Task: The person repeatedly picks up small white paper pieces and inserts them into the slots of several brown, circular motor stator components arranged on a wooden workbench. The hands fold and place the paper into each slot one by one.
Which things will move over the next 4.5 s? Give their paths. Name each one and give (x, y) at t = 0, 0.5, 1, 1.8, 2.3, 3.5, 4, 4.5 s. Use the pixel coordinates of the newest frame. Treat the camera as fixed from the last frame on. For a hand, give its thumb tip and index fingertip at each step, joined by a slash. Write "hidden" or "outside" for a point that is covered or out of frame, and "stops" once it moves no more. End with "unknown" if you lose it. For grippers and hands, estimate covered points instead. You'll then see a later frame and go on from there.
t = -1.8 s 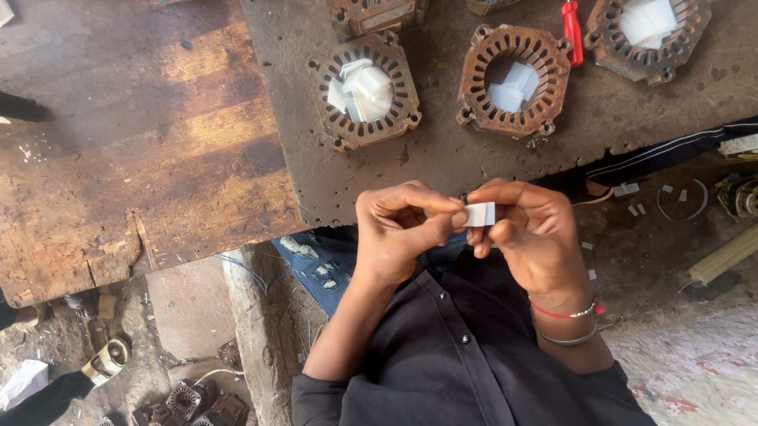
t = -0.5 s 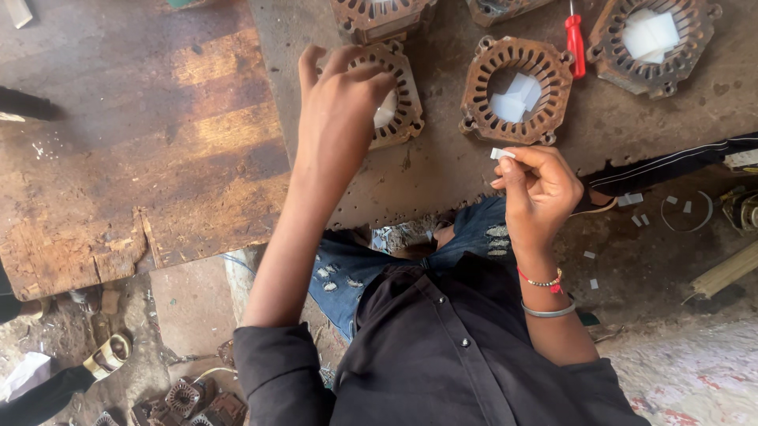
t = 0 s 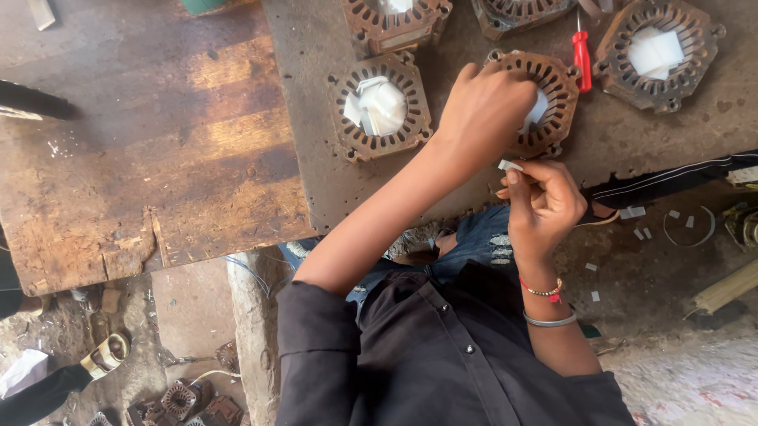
small white folding template strip: (509, 166) (508, 165) (508, 163) (520, 194) (516, 200) (502, 221) (497, 222) (495, 186)
white paper piece: hidden hidden hidden (510, 199) (501, 202) (496, 223) (492, 223) (487, 193)
left hand: (508, 111)/(515, 108) (511, 101)/(522, 93) (524, 92)/(521, 77) (495, 204)/(503, 183) (489, 210)/(496, 180) (477, 229)/(487, 205) (469, 225)/(473, 211) (464, 204)/(471, 192)
right hand: (509, 160)/(513, 156) (509, 161)/(512, 156) (511, 166)/(513, 163) (520, 201)/(525, 185) (517, 205)/(521, 190) (508, 218)/(510, 212) (516, 225)/(498, 217) (499, 186)/(502, 179)

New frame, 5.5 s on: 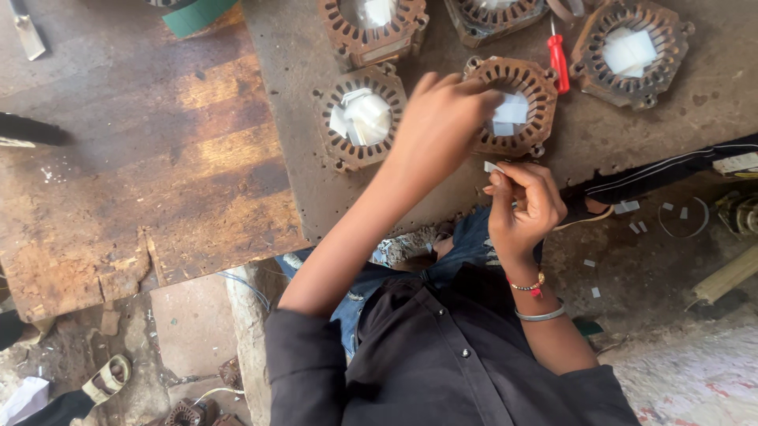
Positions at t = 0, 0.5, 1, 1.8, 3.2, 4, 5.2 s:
small white folding template strip: (491, 168) (492, 173) (492, 205) (485, 210) (478, 216) (498, 164) (504, 195)
left hand: (471, 122)/(490, 105) (510, 119)/(520, 105) (482, 204)/(491, 186) (465, 218)/(471, 198) (464, 227)/(467, 213) (352, 107)/(379, 99) (485, 204)/(489, 182)
right hand: (496, 159)/(501, 152) (501, 167)/(503, 161) (495, 206)/(502, 198) (492, 206)/(494, 196) (484, 213)/(483, 211) (501, 167)/(504, 162) (503, 202)/(513, 188)

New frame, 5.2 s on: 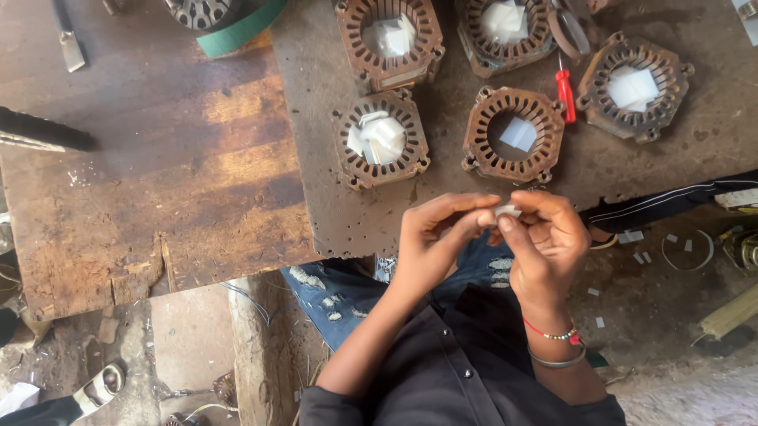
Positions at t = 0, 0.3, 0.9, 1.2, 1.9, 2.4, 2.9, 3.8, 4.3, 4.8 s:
small white folding template strip: (507, 211) (486, 217) (489, 221) (488, 232) (486, 228) (514, 181) (508, 181) (517, 188) (495, 209) (483, 216)
white paper piece: (497, 214) (481, 220) (482, 226) (478, 237) (479, 231) (422, 146) hidden hidden hidden hidden
white paper piece: hidden hidden hidden hidden hidden hidden hidden (508, 145) (480, 204) (471, 218)
left hand: (488, 218)/(492, 197) (471, 225)/(474, 207) (461, 235)/(467, 218) (461, 243)/(468, 217) (464, 239)/(467, 225) (390, 154)/(407, 148) (381, 129)/(410, 103) (507, 160)/(511, 146) (467, 211)/(481, 189) (467, 228)/(468, 205)
right hand: (506, 217)/(515, 204) (492, 222)/(494, 210) (490, 228)/(488, 214) (494, 234)/(496, 226) (491, 228)/(487, 227) (520, 185)/(523, 178) (515, 183)/(518, 178) (522, 191)/(526, 185) (500, 210)/(503, 206) (486, 223)/(488, 207)

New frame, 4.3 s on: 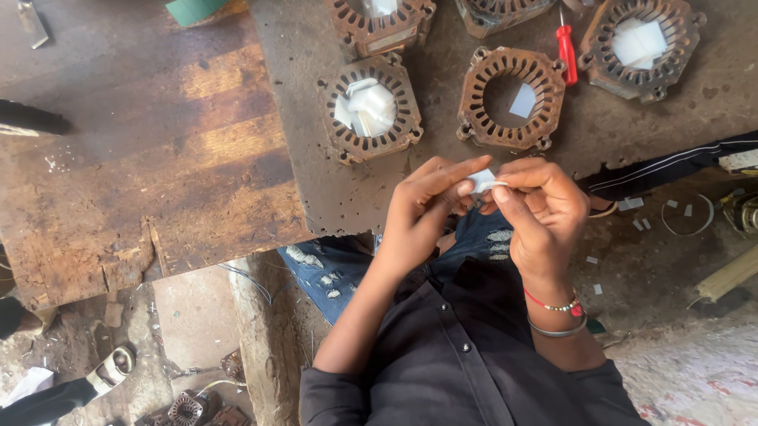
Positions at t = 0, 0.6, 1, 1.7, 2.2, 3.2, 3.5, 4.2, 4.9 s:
small white folding template strip: (496, 185) (484, 192) (485, 192) (486, 202) (485, 214) (477, 201) (509, 152) stops
white paper piece: (481, 180) (472, 194) (478, 198) (483, 206) (481, 217) (473, 202) (412, 118) hidden hidden
left hand: (467, 188)/(481, 164) (467, 205)/(469, 182) (468, 202)/(471, 182) (467, 215)/(470, 196) (464, 221)/(472, 197) (456, 212)/(455, 199) (383, 136)/(402, 129) (350, 100)/(390, 67) (519, 83)/(538, 61)
right hand: (501, 186)/(506, 182) (488, 199)/(490, 183) (486, 194)/(488, 184) (494, 198)/(493, 187) (497, 207)/(498, 201) (478, 215)/(475, 193) (509, 153)/(513, 146) (510, 144)/(516, 135) (509, 146)/(516, 137)

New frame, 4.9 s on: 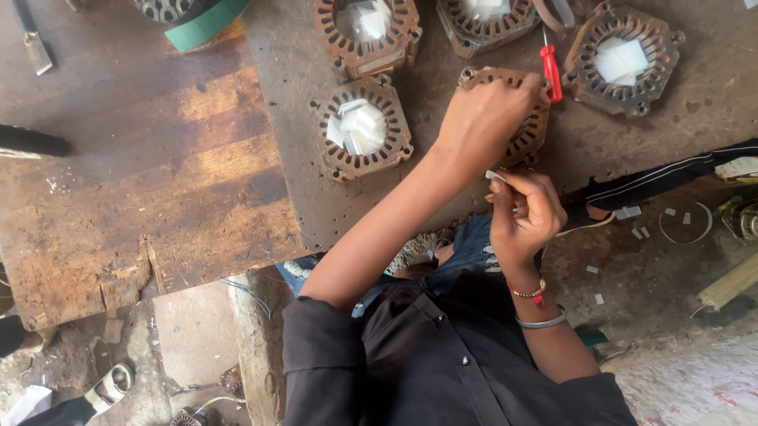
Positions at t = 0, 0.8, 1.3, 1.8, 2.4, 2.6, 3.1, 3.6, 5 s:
small white folding template strip: (494, 176) (497, 187) (508, 186) (499, 190) (494, 207) (482, 208) (483, 219) (485, 219) (485, 235)
white paper piece: hidden hidden (496, 149) (489, 184) (489, 208) (477, 210) (480, 223) (482, 225) (480, 235)
left hand: (505, 107)/(523, 86) (513, 126)/(528, 99) (492, 154)/(496, 131) (477, 196)/(479, 172) (474, 213)/(475, 194) (469, 216)/(470, 198) (469, 229)/(471, 209) (468, 226)/(471, 207) (459, 238)/(457, 225)
right hand: (495, 168)/(501, 160) (496, 175)/(503, 169) (509, 188)/(513, 185) (499, 190)/(508, 186) (491, 212)/(496, 201) (487, 212)/(489, 203) (491, 216)/(492, 210) (493, 217)/(494, 211) (502, 233)/(481, 229)

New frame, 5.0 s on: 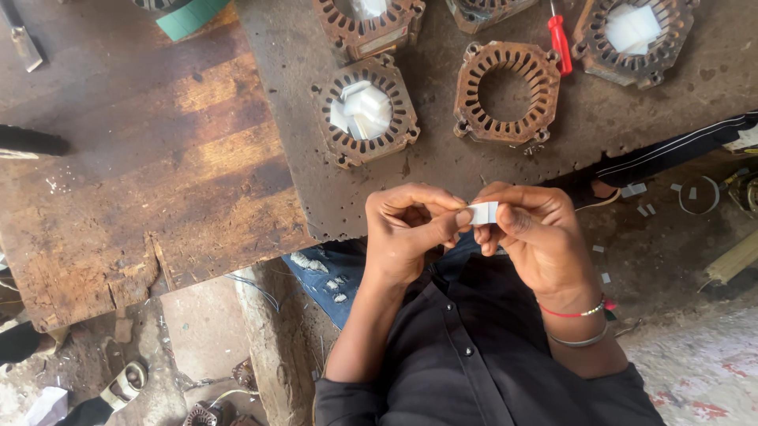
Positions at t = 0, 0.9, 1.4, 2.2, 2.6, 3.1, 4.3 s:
rusty brown stator core: (507, 92) (507, 92) (510, 96) (335, 103) (347, 106) (351, 112) (353, 127)
small white folding template strip: (486, 213) (486, 154) (610, 146) (590, 122) (587, 122) (568, 125) (308, 183)
white paper piece: (480, 213) (395, 127) (355, 88) hidden hidden hidden hidden
left hand: (459, 218)/(457, 204) (346, 100)/(376, 95) (504, 162)/(505, 114) (371, 155)/(356, 131) (377, 160)/(368, 133) (382, 168)/(366, 128) (298, 184)/(308, 181)
right hand: (503, 210)/(481, 207) (493, 154)/(495, 146) (609, 148)/(617, 144) (594, 125)/(600, 122) (590, 125)/(597, 124) (575, 122)/(583, 120) (458, 72)/(463, 49)

